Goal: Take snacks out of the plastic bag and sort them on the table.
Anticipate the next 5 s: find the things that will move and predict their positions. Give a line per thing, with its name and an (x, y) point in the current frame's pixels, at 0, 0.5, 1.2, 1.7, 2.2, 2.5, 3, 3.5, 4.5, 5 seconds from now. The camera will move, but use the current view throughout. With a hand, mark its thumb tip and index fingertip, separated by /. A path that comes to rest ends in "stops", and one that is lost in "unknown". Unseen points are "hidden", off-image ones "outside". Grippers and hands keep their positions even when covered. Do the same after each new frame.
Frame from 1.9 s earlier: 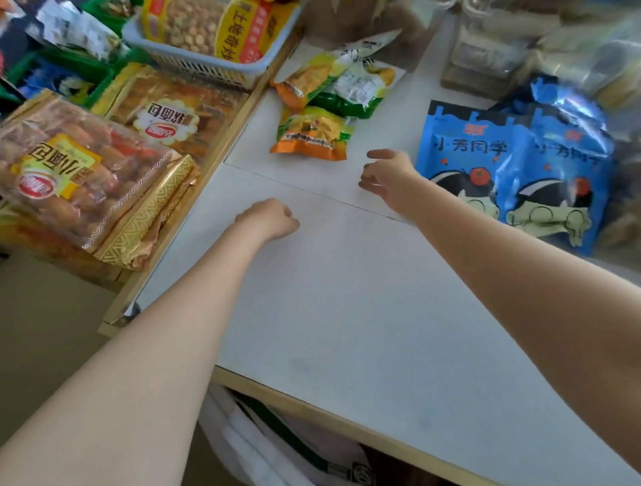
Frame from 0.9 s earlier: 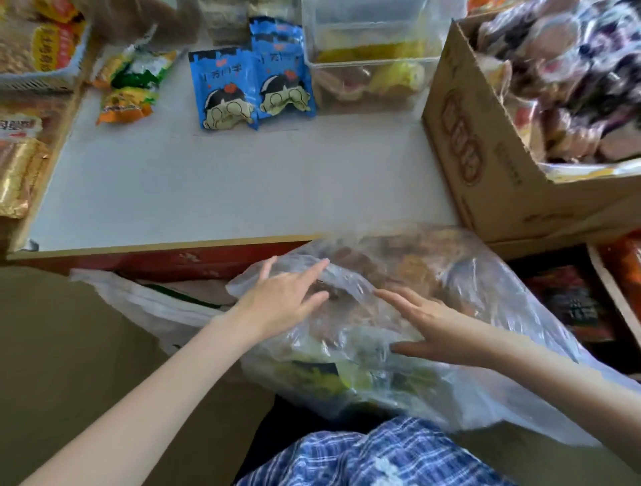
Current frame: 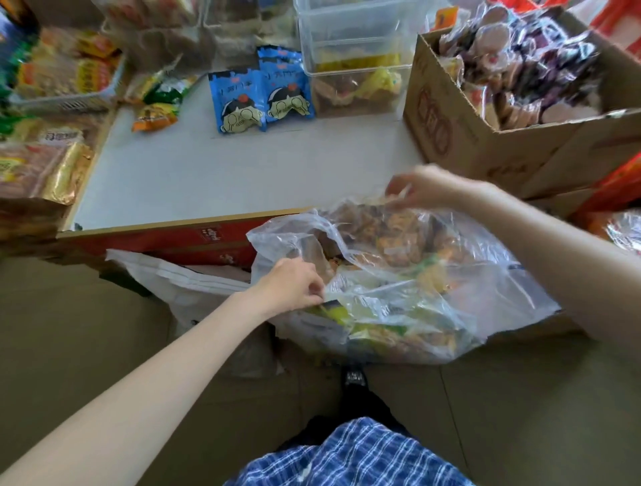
large translucent plastic bag: (391, 281) (403, 269) (416, 264) (425, 276) (420, 273) (419, 294) (407, 300) stops
yellow cartoon snack pouch: hidden hidden hidden hidden (336, 298) (358, 244) (328, 131) (274, 101) (254, 77) (254, 77)
left hand: (327, 294)/(325, 294) (346, 282)/(327, 297) (346, 304)/(337, 308) (336, 291)/(309, 300) (293, 347)/(293, 282) (300, 289)/(289, 253) (307, 164)/(273, 135) (228, 107)/(229, 104) (206, 118)/(210, 112) (257, 149)/(271, 141)
right hand: (385, 210)/(387, 194) (429, 142)/(437, 140) (415, 280)/(396, 239) (433, 321)/(419, 308) (353, 308)/(359, 306) (373, 191)/(372, 191) (364, 62)/(357, 57) (292, 21)/(291, 25) (269, 83)/(272, 74) (334, 135)/(324, 131)

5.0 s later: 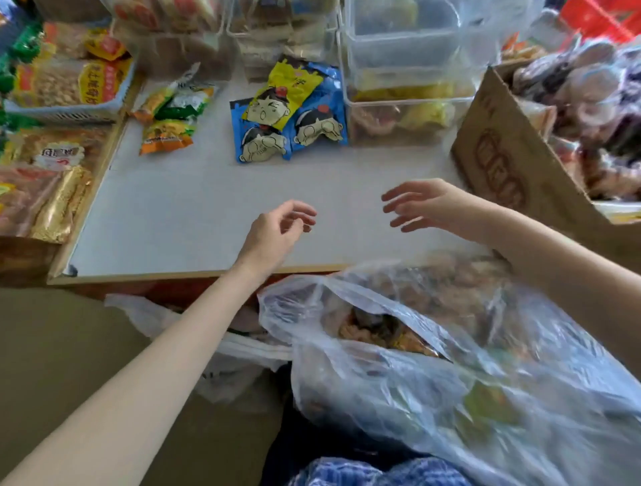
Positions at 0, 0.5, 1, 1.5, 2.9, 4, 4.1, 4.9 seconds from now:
large translucent plastic bag: (451, 366) (437, 371) (453, 379) (481, 402) hidden (439, 352) (429, 356) (455, 331)
white and orange chip pouch: (464, 390) (464, 390) (444, 371) (372, 242) (191, 120) (194, 126) stops
left hand: (297, 222)/(316, 217) (352, 388)/(321, 399) (378, 361)/(373, 324) (334, 250)/(338, 240) (158, 165)/(153, 144) (367, 363)/(358, 371) (370, 380)/(350, 408) (315, 436)/(311, 399)
right hand: (395, 210)/(382, 203) (442, 311)/(431, 295) (427, 336)/(426, 329) (394, 209)/(391, 204) (196, 125)/(203, 127) (434, 386)/(410, 368) (429, 360)/(411, 338) (380, 350)/(380, 348)

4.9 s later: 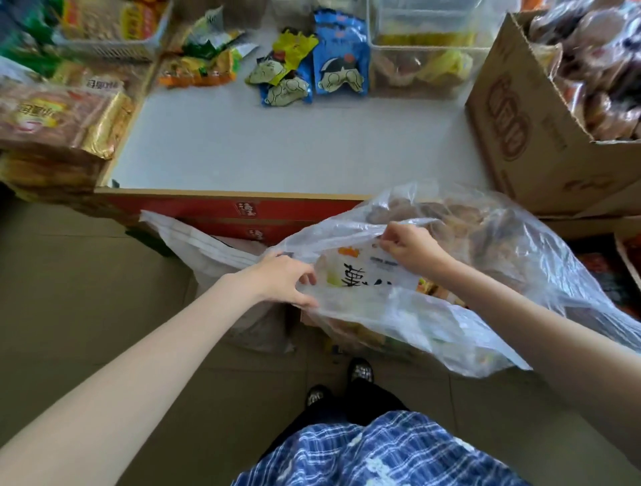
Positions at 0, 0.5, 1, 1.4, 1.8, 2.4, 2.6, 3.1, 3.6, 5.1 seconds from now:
large translucent plastic bag: (451, 281) (425, 293) (425, 293) (425, 293) (425, 293) (425, 293) (425, 293) (431, 305) (436, 290) hidden
white and orange chip pouch: (366, 271) (410, 118) (320, 105) (230, 66) (194, 22) (174, 31) stops
left hand: (321, 301)/(318, 281) (371, 150)/(343, 111) (281, 101)/(277, 103) (199, 63)/(200, 60) (154, 56)/(159, 49) (186, 77)/(193, 72) (225, 73)/(235, 68) (368, 237)/(366, 245) (335, 289)/(323, 288) (203, 58)/(206, 54)
right hand: (381, 239)/(380, 241) (440, 44)/(433, 47) (367, 32)/(383, 18) (244, 67)/(255, 55) (193, 15)/(208, 9) (259, 45)/(256, 44) (301, 52)/(296, 48) (428, 240)/(405, 233) (361, 282)/(363, 279) (252, 55)/(262, 49)

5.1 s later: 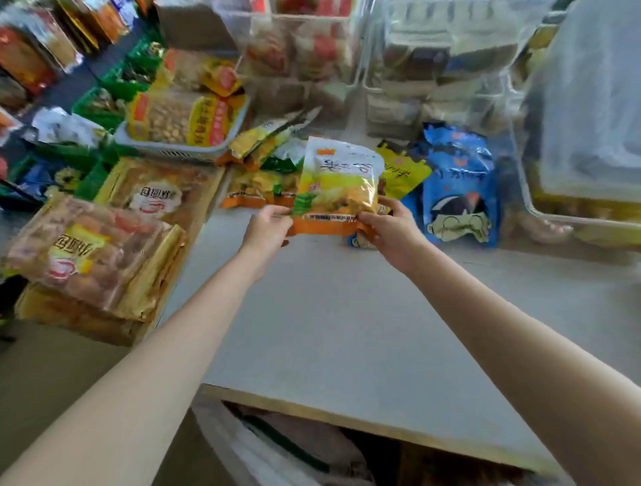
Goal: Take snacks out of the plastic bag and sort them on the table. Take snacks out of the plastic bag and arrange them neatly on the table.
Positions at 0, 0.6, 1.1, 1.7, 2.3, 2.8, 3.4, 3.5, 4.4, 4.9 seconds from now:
white and orange chip pouch: (338, 188) (294, 140) (298, 145) stops
small clear cracker packet: hidden hidden hidden hidden hidden outside (615, 331) (618, 324) stops
left hand: (289, 219)/(293, 209) (275, 215)/(265, 191) (283, 233)/(275, 210) outside outside outside outside outside outside outside
right hand: (357, 218)/(368, 202) (294, 187)/(295, 158) (344, 194)/(328, 168) outside outside outside outside outside outside outside

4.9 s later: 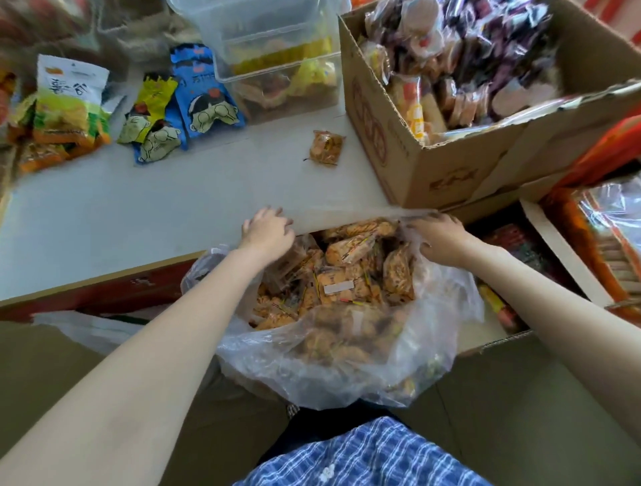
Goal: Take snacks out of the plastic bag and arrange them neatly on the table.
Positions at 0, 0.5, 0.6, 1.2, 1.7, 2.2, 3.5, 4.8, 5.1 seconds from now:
large translucent plastic bag: (346, 306) (344, 308) (344, 309) (341, 301) (342, 306) (335, 301) (342, 311) (334, 312) (341, 313)
small clear cracker packet: (351, 248) (329, 205) (326, 175) (317, 153) (315, 161) stops
small clear cracker packet: hidden hidden hidden hidden hidden (325, 159) (318, 195) stops
small clear cracker packet: hidden hidden hidden hidden hidden hidden (328, 246) (322, 156) (322, 156)
left hand: (290, 226)/(292, 218) (264, 252)/(265, 224) (266, 247)/(265, 220) (259, 243)/(265, 230) (284, 248)/(288, 226) (283, 250)/(283, 232) (278, 255)/(280, 236) (282, 255)/(284, 239) (282, 257)/(285, 241)
right hand: (425, 242)/(408, 223) (329, 187)/(335, 190) (332, 151)/(334, 155) (325, 150)/(330, 147) (359, 236)/(345, 219) (331, 155)/(342, 151) (336, 259)/(330, 227) (349, 226)/(344, 213) (356, 273)/(331, 243)

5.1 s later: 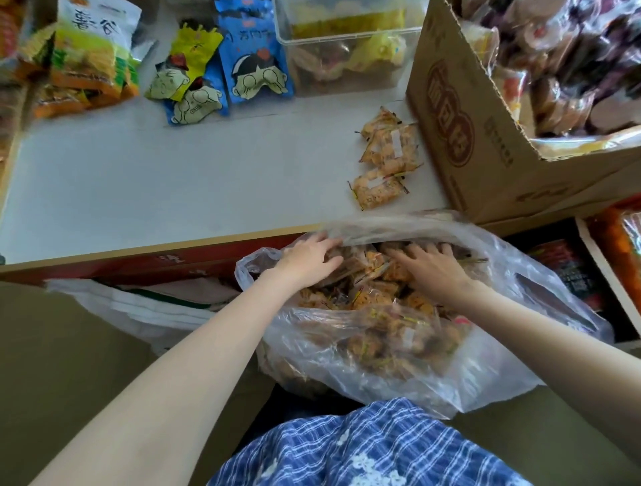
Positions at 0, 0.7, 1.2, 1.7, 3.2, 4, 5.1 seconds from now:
small clear cracker packet: (399, 266) (391, 114) (374, 97) stops
small clear cracker packet: hidden hidden hidden hidden (372, 278) (404, 125) (404, 125)
left hand: (341, 254)/(340, 236) (328, 247)/(332, 223) (349, 251)/(355, 235) (363, 228)/(356, 225) (325, 283)/(319, 240) (326, 265)/(321, 230) (330, 279)/(328, 250)
right hand: (413, 279)/(389, 244) (407, 128)/(406, 95) (503, 283)/(468, 240) (463, 313)/(438, 275) (378, 270)/(369, 260) (421, 179)/(410, 173) (417, 138)/(425, 134)

